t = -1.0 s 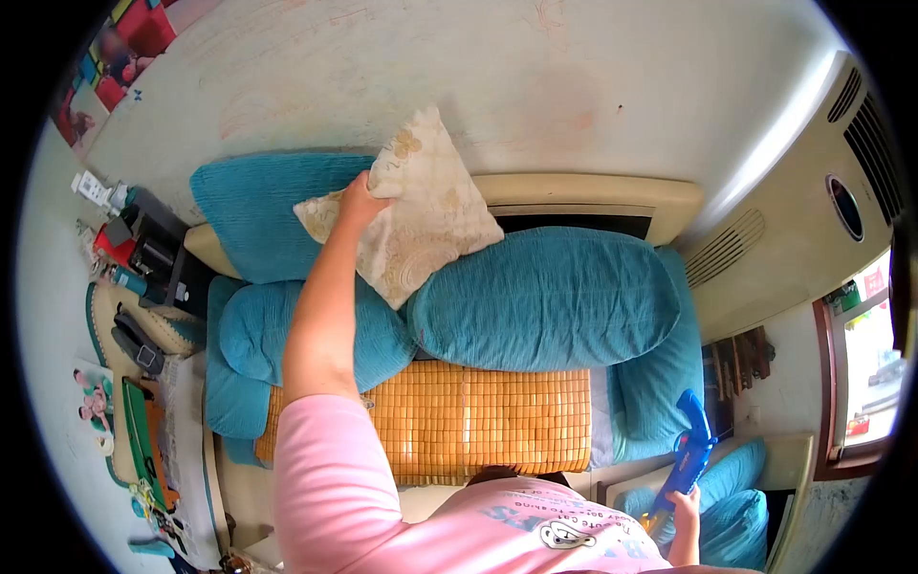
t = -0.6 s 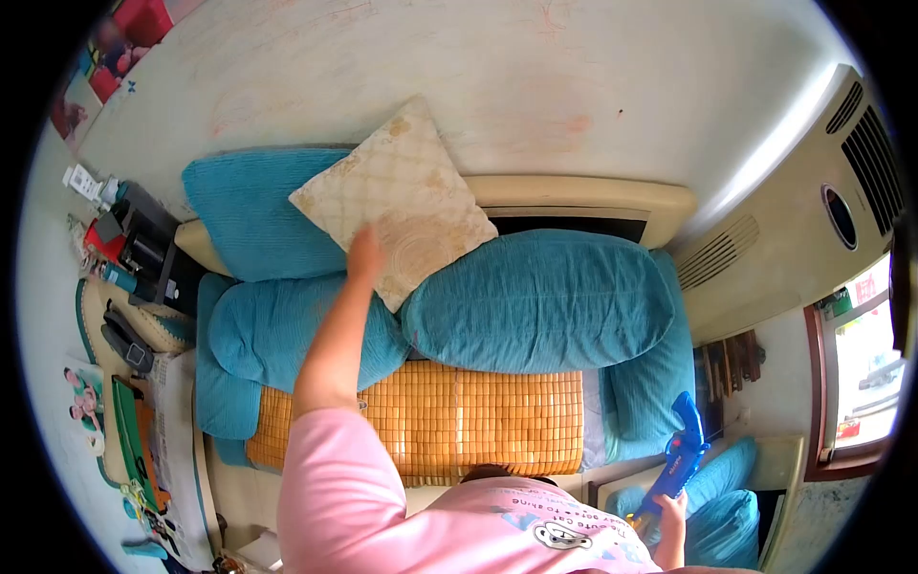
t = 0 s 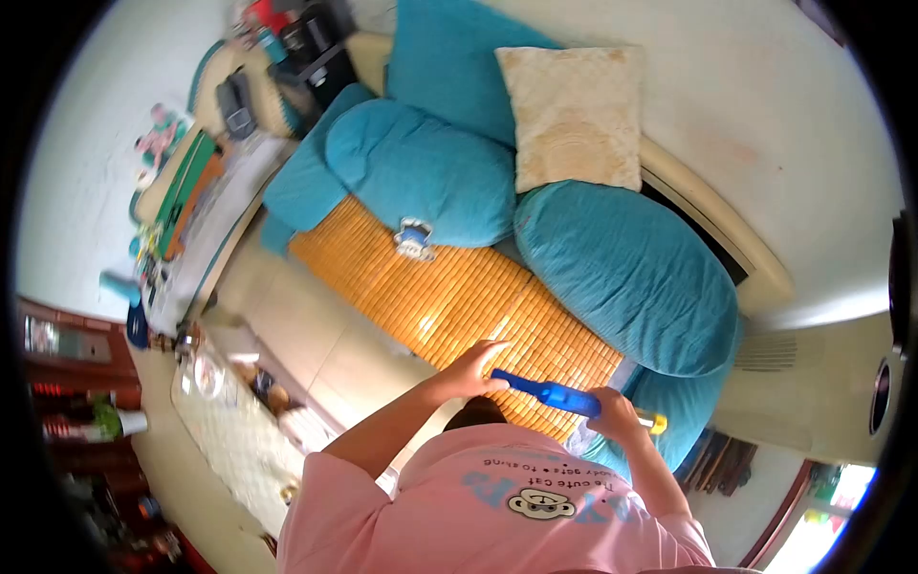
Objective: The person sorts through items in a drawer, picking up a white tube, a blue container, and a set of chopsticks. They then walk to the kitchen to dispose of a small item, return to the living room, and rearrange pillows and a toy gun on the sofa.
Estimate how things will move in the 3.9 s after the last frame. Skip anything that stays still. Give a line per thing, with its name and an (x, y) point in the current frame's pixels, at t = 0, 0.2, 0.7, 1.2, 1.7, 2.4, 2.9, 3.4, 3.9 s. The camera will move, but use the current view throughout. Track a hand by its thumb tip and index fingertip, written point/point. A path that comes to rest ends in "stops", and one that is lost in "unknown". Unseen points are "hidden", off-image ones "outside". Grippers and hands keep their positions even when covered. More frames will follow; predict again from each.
blue and yellow toy gun: (574, 400) (526, 420) (324, 431) (238, 361) (183, 297) (142, 230) (128, 199) (140, 183) (153, 193)
left hand: (506, 387)/(507, 344) (471, 458)/(475, 409) (300, 459)/(298, 443) (234, 408)/(231, 400) (182, 340)/(180, 342) (141, 252)/(140, 256) (134, 209)/(131, 206) (127, 224)/(128, 224) (133, 227)/(134, 230)
right hand: (592, 420)/(590, 396) (545, 420)/(533, 409) (333, 437)/(322, 427) (276, 365)/(271, 343) (223, 258)/(224, 251) (187, 231)/(195, 225) (130, 203)/(134, 205) (141, 181)/(146, 179) (156, 180)/(159, 182)

